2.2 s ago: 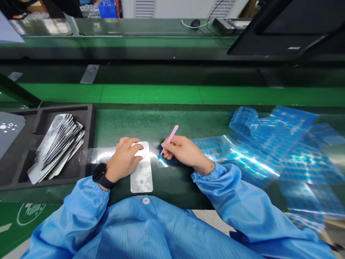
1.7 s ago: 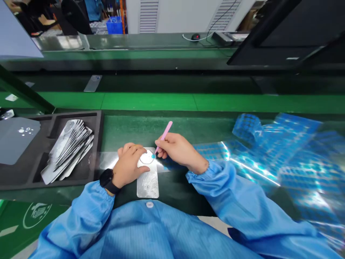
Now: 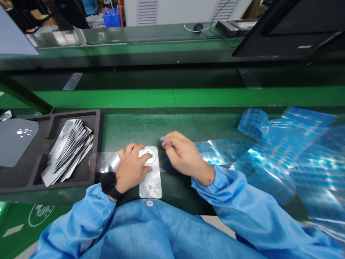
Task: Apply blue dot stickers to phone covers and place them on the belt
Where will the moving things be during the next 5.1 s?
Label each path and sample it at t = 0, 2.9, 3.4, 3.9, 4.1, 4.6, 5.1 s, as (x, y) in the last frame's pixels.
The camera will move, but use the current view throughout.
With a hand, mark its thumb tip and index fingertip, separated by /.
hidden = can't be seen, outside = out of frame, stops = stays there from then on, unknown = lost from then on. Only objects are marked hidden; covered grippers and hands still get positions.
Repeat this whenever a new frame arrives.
pink tweezers: (167, 142) (177, 149) (179, 147) (179, 147) (179, 145) (169, 140) (167, 141)
silver phone cover: (150, 172) (72, 96) stops
silver phone cover: hidden (61, 143) (61, 144) (48, 141) (136, 176) (157, 183) (156, 180)
blue dot sticker: hidden (168, 166) (168, 168) (167, 165) (167, 163) (159, 160) (158, 160)
right hand: (166, 145)/(161, 149) (167, 152)/(171, 158) (167, 151)/(173, 158) (165, 148)/(171, 155) (168, 145)/(173, 153) (158, 144)/(163, 152) (158, 145)/(161, 152)

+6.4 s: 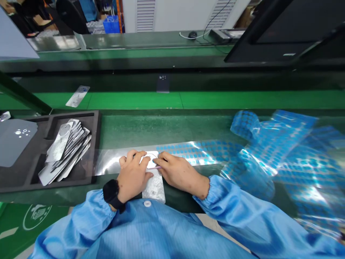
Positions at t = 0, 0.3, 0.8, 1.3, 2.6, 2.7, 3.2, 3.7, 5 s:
pink tweezers: (157, 167) (156, 169) (152, 147) (149, 81) (167, 131) (168, 132) (167, 132) (165, 138) (159, 140)
silver phone cover: (154, 178) (151, 178) (147, 183) (99, 96) stops
silver phone cover: (59, 142) (59, 142) (59, 142) (59, 142) (142, 169) (143, 171) stops
left hand: (149, 173)/(150, 160) (150, 173)/(149, 161) (146, 165)/(140, 156) (138, 162)/(139, 156) (140, 162)/(143, 146) (141, 163)/(144, 147) (143, 166)/(145, 149) (143, 165)/(146, 149) (143, 166)/(148, 158)
right hand: (161, 166)/(154, 164) (159, 168)/(154, 166) (150, 151)/(149, 147) (137, 87)/(142, 84) (159, 134)/(160, 140) (158, 135)/(160, 140) (158, 136)/(160, 141) (154, 139)/(157, 147) (150, 144)/(152, 149)

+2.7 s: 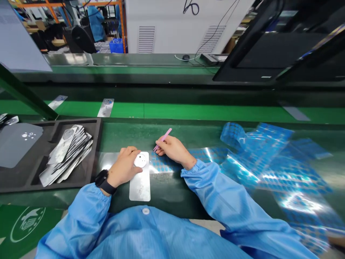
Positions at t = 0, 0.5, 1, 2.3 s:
pink tweezers: (163, 140) (162, 139) (160, 144) (154, 147)
left hand: (138, 168)/(141, 153) (139, 171)/(142, 155) (139, 170)/(142, 154) (139, 171)/(144, 163)
right hand: (154, 142)/(155, 146) (154, 143)/(155, 147) (150, 146)/(153, 152) (147, 150)/(148, 155)

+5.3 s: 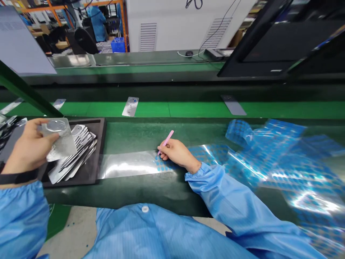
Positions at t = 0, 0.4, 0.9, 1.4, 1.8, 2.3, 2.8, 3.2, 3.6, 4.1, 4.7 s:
pink tweezers: (166, 142) (167, 142) (169, 142) (169, 143) (169, 143) (169, 143) (163, 147) (163, 147) (162, 147) (165, 146) (154, 169)
silver phone cover: (60, 140) (140, 172) (137, 164) (135, 163) (139, 167) (150, 177) stops
blue dot sticker: hidden hidden hidden hidden (158, 157) (157, 160) (153, 162) (152, 162) (152, 162) hidden hidden
left hand: (61, 133)/(51, 123) (136, 167)/(138, 161) (134, 161)/(135, 157) (133, 159)/(134, 156) (136, 162)/(135, 157) (149, 175)/(145, 160) (154, 178)/(150, 164) (154, 178)/(149, 166) (154, 178)/(150, 166) (153, 178)/(152, 165) (153, 174)/(149, 159)
right hand: (158, 148)/(158, 151) (158, 149)/(159, 151) (160, 149)/(161, 150) (160, 150)/(161, 151) (159, 147)/(161, 151) (157, 147)/(161, 152) (154, 151)/(156, 156) (154, 152)/(155, 157) (154, 152)/(155, 157) (157, 150)/(158, 154) (155, 170)/(152, 168)

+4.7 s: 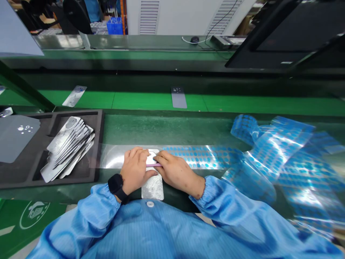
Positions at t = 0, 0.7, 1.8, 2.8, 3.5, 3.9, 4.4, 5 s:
pink tweezers: (155, 165) (153, 83) (173, 144) (173, 143) (174, 142) (163, 142) stops
silver phone cover: (152, 175) (141, 111) (37, 88) stops
silver phone cover: (64, 134) (64, 134) (144, 165) (144, 173) stops
blue dot sticker: hidden hidden hidden (162, 158) (161, 159) (151, 158) stops
left hand: (155, 170)/(151, 155) (142, 154)/(135, 146) (141, 156)/(141, 142) (145, 164)/(147, 157) (145, 164)/(148, 155) (147, 165)/(149, 154) (146, 165)/(149, 154) (147, 165)/(151, 162)
right hand: (157, 166)/(153, 163) (148, 95)/(149, 93) (165, 145)/(165, 151) (163, 147)/(165, 151) (160, 144)/(164, 151) (153, 146)/(155, 152) stops

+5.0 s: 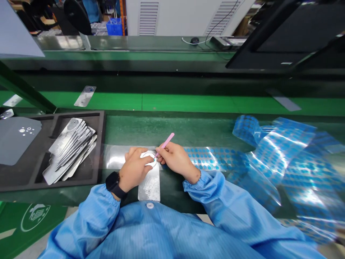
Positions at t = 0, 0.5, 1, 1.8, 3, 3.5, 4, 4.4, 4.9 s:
pink tweezers: (165, 145) (177, 144) (156, 169) (145, 158) (189, 113) (177, 150) (175, 151) (174, 151) (173, 147)
silver phone cover: (149, 176) (150, 176) (151, 177) (156, 184) (141, 100) stops
silver phone cover: hidden hidden (63, 137) (63, 137) (66, 136) (65, 135) (111, 167) (143, 174) (150, 180)
left hand: (149, 167)/(153, 163) (149, 166)/(152, 163) (148, 165)/(149, 159) (78, 157)/(74, 156) (76, 128)/(66, 121) (76, 126)/(65, 118) (106, 146)/(105, 133) (139, 161)/(140, 155) (151, 177)/(149, 158)
right hand: (155, 149)/(157, 154) (166, 150)/(162, 152) (158, 168)/(152, 164) (148, 179)/(146, 159) (176, 116)/(174, 122) (164, 155)/(168, 156) (164, 156)/(167, 159) (163, 156)/(167, 161) (162, 152)/(165, 157)

